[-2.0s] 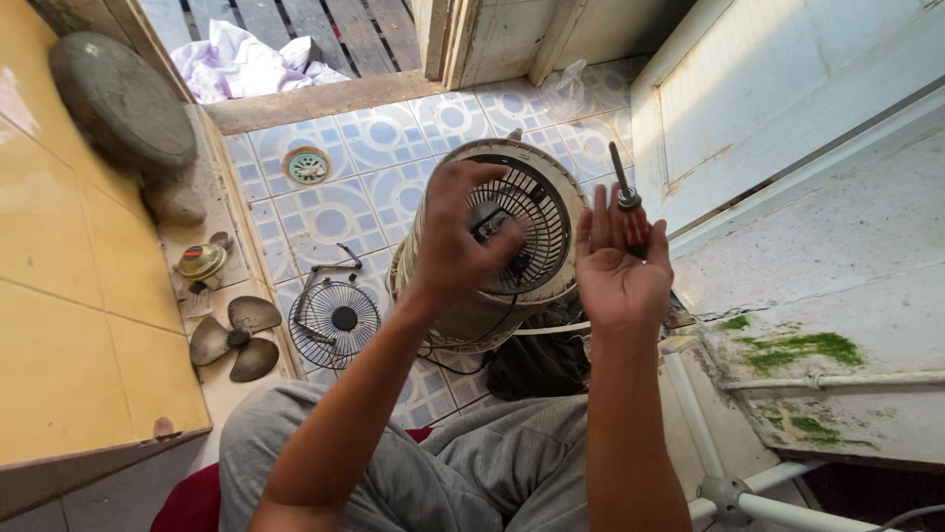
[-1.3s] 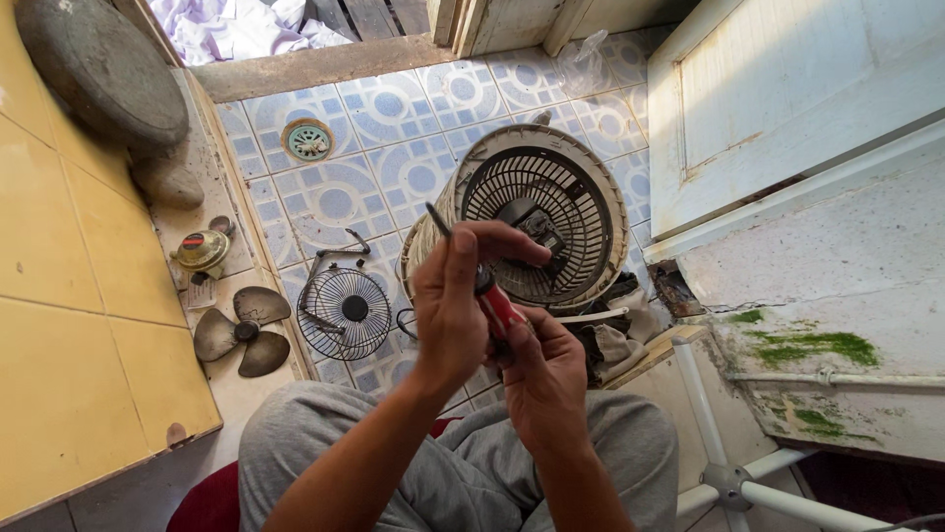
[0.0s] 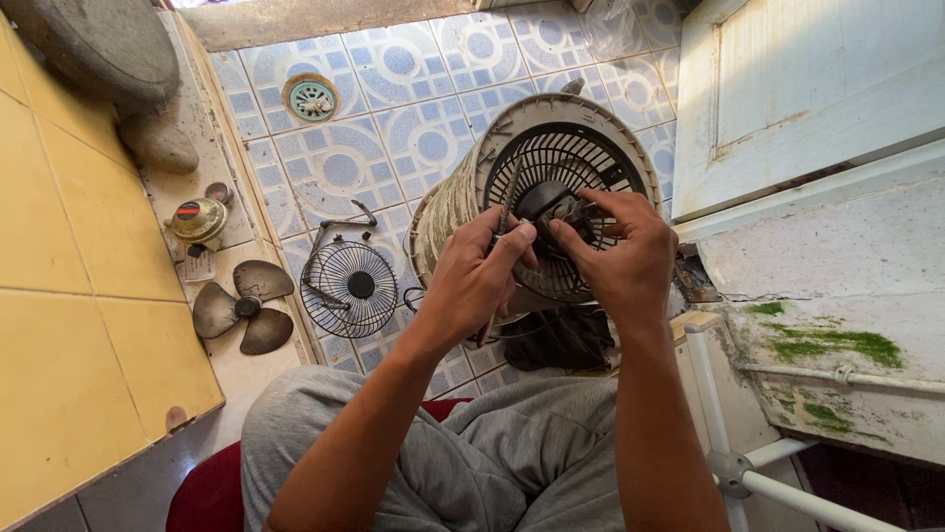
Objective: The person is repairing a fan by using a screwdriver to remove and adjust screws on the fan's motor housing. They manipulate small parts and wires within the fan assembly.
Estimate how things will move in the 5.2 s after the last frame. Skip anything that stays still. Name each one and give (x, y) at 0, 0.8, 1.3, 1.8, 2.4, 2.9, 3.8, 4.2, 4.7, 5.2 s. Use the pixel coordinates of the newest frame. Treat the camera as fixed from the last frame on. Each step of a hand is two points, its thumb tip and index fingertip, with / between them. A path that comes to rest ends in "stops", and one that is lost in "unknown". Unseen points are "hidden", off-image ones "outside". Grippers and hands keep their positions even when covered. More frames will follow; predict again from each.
red-handled screwdriver: (499, 248) (500, 247) (556, 255) (563, 269) (556, 276) (560, 283) (555, 283) (556, 281) (554, 278) (561, 288)
metal motor rotor with shaft: (565, 211) (598, 211) (647, 248) (650, 258) (637, 261) (648, 274) (641, 271) (644, 271) (639, 266) (647, 277)
black fan rear grille with motor housing: (558, 210) (561, 219) (618, 232) stops
left hand: (526, 227)/(525, 250) (549, 244)/(525, 249) (622, 250)/(585, 245) (626, 266)/(581, 263) (615, 267)/(572, 264) (624, 280)/(590, 271) (617, 272)/(573, 272) (622, 279)/(582, 274) (617, 276)/(571, 272) (627, 287)/(584, 288)
right hand: (552, 226)/(580, 191) (596, 237)/(621, 189) (632, 277)/(664, 217) (676, 263)/(668, 247) (659, 266)/(659, 244) (649, 286)/(661, 251) (673, 287)/(700, 271) (636, 283)/(651, 266) (688, 294)/(702, 290) (637, 287)/(659, 263)

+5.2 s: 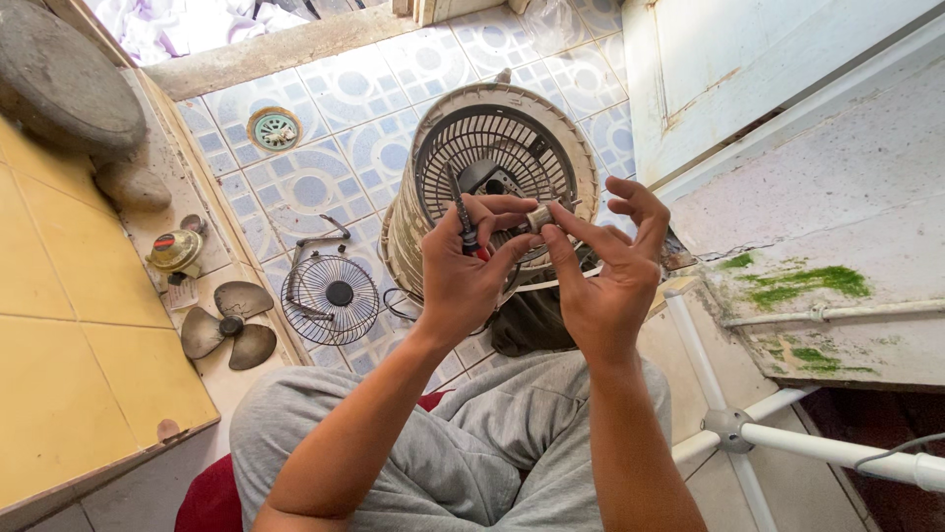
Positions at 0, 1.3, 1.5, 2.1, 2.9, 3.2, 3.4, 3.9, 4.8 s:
red-handled screwdriver: (472, 244) (466, 236) (465, 234) (474, 238) (477, 247) (477, 245) (474, 245) (467, 244) (434, 227)
metal motor rotor with shaft: (539, 219) (535, 211) (531, 212) (550, 222) (561, 226) (562, 230) (561, 230) (554, 229) (630, 175)
left hand: (532, 235)/(491, 240) (521, 226)/(478, 229) (515, 221)/(474, 225) (531, 234)/(486, 228) (538, 240)/(491, 242) (537, 240)/(489, 251) (534, 237)/(489, 253) (526, 232)/(484, 238) (399, 179)/(435, 203)
right hand: (545, 235)/(557, 209) (651, 207)/(636, 214) (621, 217)/(614, 204) (583, 227)/(583, 213) (597, 225)/(591, 217) (596, 229)/(592, 216) (592, 231)/(592, 218) (619, 226)/(615, 217) (658, 173)/(655, 166)

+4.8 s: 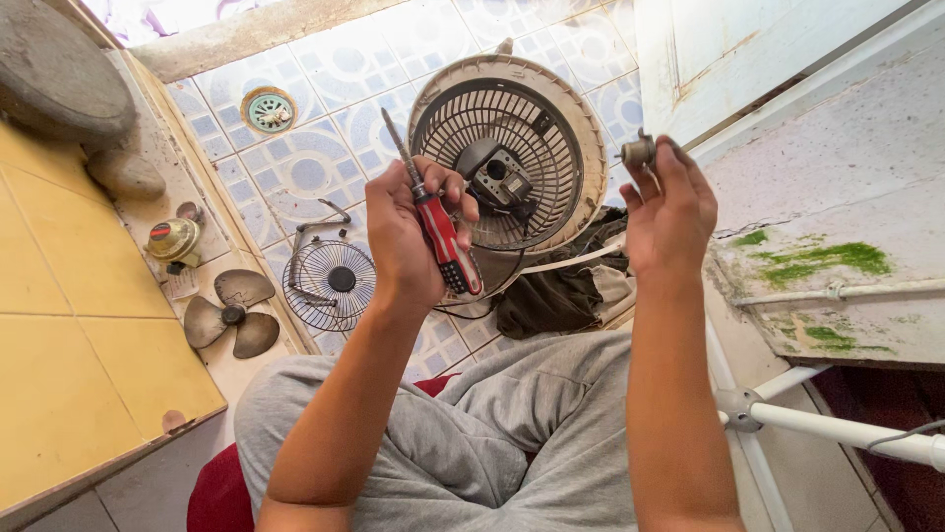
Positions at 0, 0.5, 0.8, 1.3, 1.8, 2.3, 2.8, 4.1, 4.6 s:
red-handled screwdriver: (430, 211) (443, 220) (397, 206) (564, 258) (563, 224) (545, 189) (521, 219) (639, 228) (628, 192)
metal motor rotor with shaft: (636, 152) (588, 153) stops
left hand: (391, 161)/(430, 186) (417, 172)/(447, 185) (354, 153)/(396, 171) (554, 228)/(583, 222) (460, 190)/(474, 157) (480, 180)/(475, 137) (484, 188)/(486, 155) (541, 224)/(536, 214) (522, 236)/(528, 193)
right hand: (666, 149)/(663, 142) (601, 129)/(602, 119) (607, 155)/(591, 169) (571, 283)/(562, 267) (562, 244)/(556, 230) (566, 204)/(550, 183) (545, 227)/(527, 207) (676, 235)/(691, 212) (676, 172)/(667, 169)

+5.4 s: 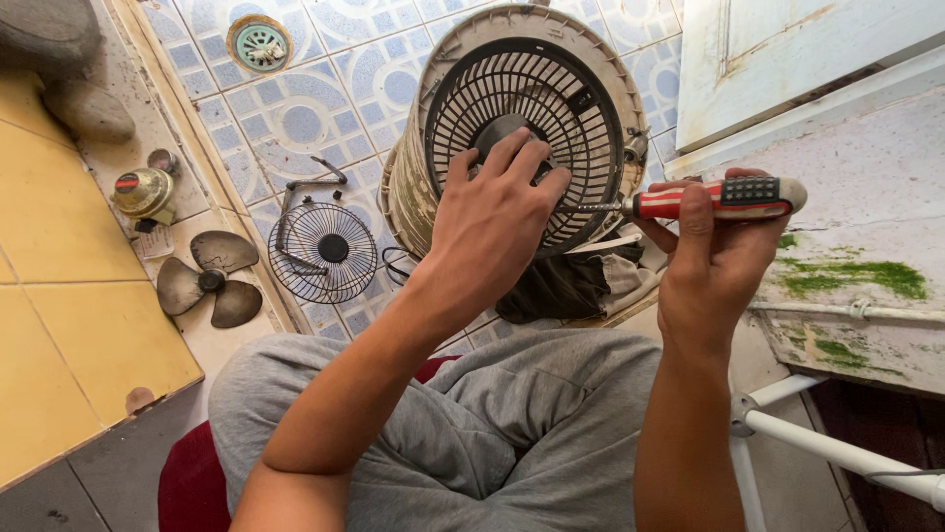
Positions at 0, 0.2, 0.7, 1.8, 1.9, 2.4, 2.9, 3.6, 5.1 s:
red-handled screwdriver: (672, 202) (668, 202) (670, 200) (618, 220) (622, 217) (613, 209) (620, 212) (610, 193) (638, 186)
right hand: (701, 192)/(732, 177) (690, 194)/(726, 178) (693, 192)/(725, 176) (642, 230)/(666, 190) (661, 232)/(681, 183) (659, 223)/(686, 177) (684, 210)/(706, 161) (637, 189)/(669, 154) (687, 172)/(715, 135)

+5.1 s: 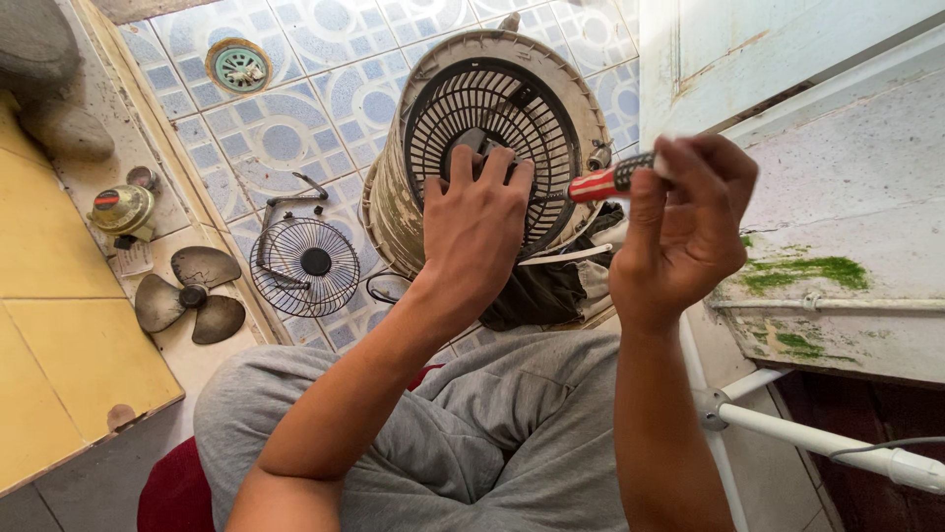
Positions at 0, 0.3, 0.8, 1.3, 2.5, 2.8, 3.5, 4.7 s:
red-handled screwdriver: (602, 183) (604, 185) (610, 179) (608, 183) (644, 190) (628, 201) (629, 204) (610, 162)
left hand: (507, 195)/(519, 164) (506, 197)/(518, 164) (505, 199)/(517, 166) (514, 212)/(515, 177) (533, 178)/(518, 206) (529, 176)/(511, 196) (528, 175)/(519, 189) (542, 176)/(519, 179)
right hand: (644, 168)/(666, 135) (639, 178)/(667, 142) (657, 192)/(677, 140) (664, 189)/(681, 135) (666, 183)/(732, 147) (644, 193)/(691, 159) (613, 189)/(661, 146) (603, 160)/(645, 119)

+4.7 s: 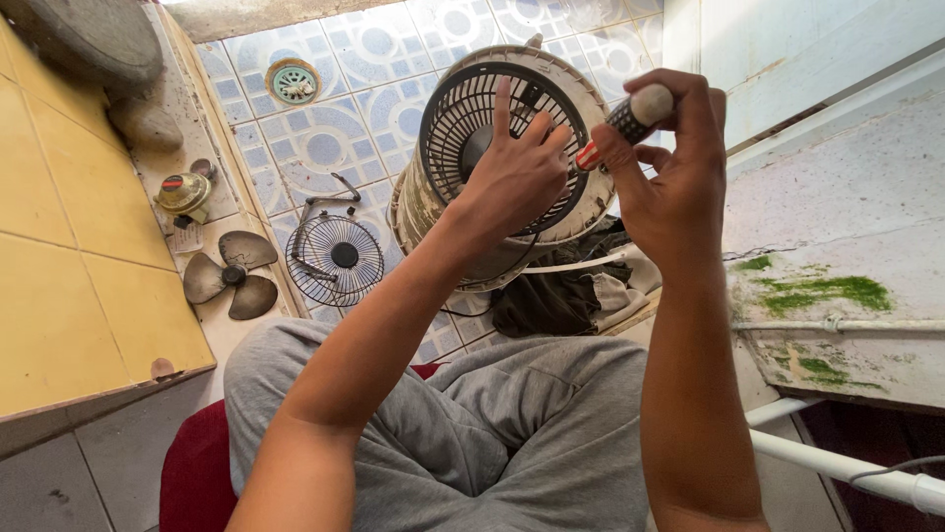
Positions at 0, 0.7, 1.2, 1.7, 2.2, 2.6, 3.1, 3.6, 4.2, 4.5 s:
red-handled screwdriver: (608, 136) (617, 171) (644, 181) (661, 179) (658, 176) (641, 167) (621, 158) (612, 165) (602, 159) (603, 152)
left hand: (556, 170)/(536, 173) (545, 182)/(548, 201) (548, 177)/(558, 181) (545, 192)/(555, 200) (541, 207)/(547, 175) (534, 197)/(555, 174) (532, 198)/(552, 174) (533, 197)/(554, 161) (530, 193)/(553, 160) (533, 195)/(560, 155)
right hand: (602, 134)/(638, 97) (652, 188)/(666, 138) (660, 167)/(706, 136) (683, 168)/(728, 141) (687, 164)/(731, 147) (660, 156)/(700, 134) (628, 147)/(672, 106) (620, 160)/(664, 117) (633, 141)/(661, 117) (632, 152)/(659, 128)

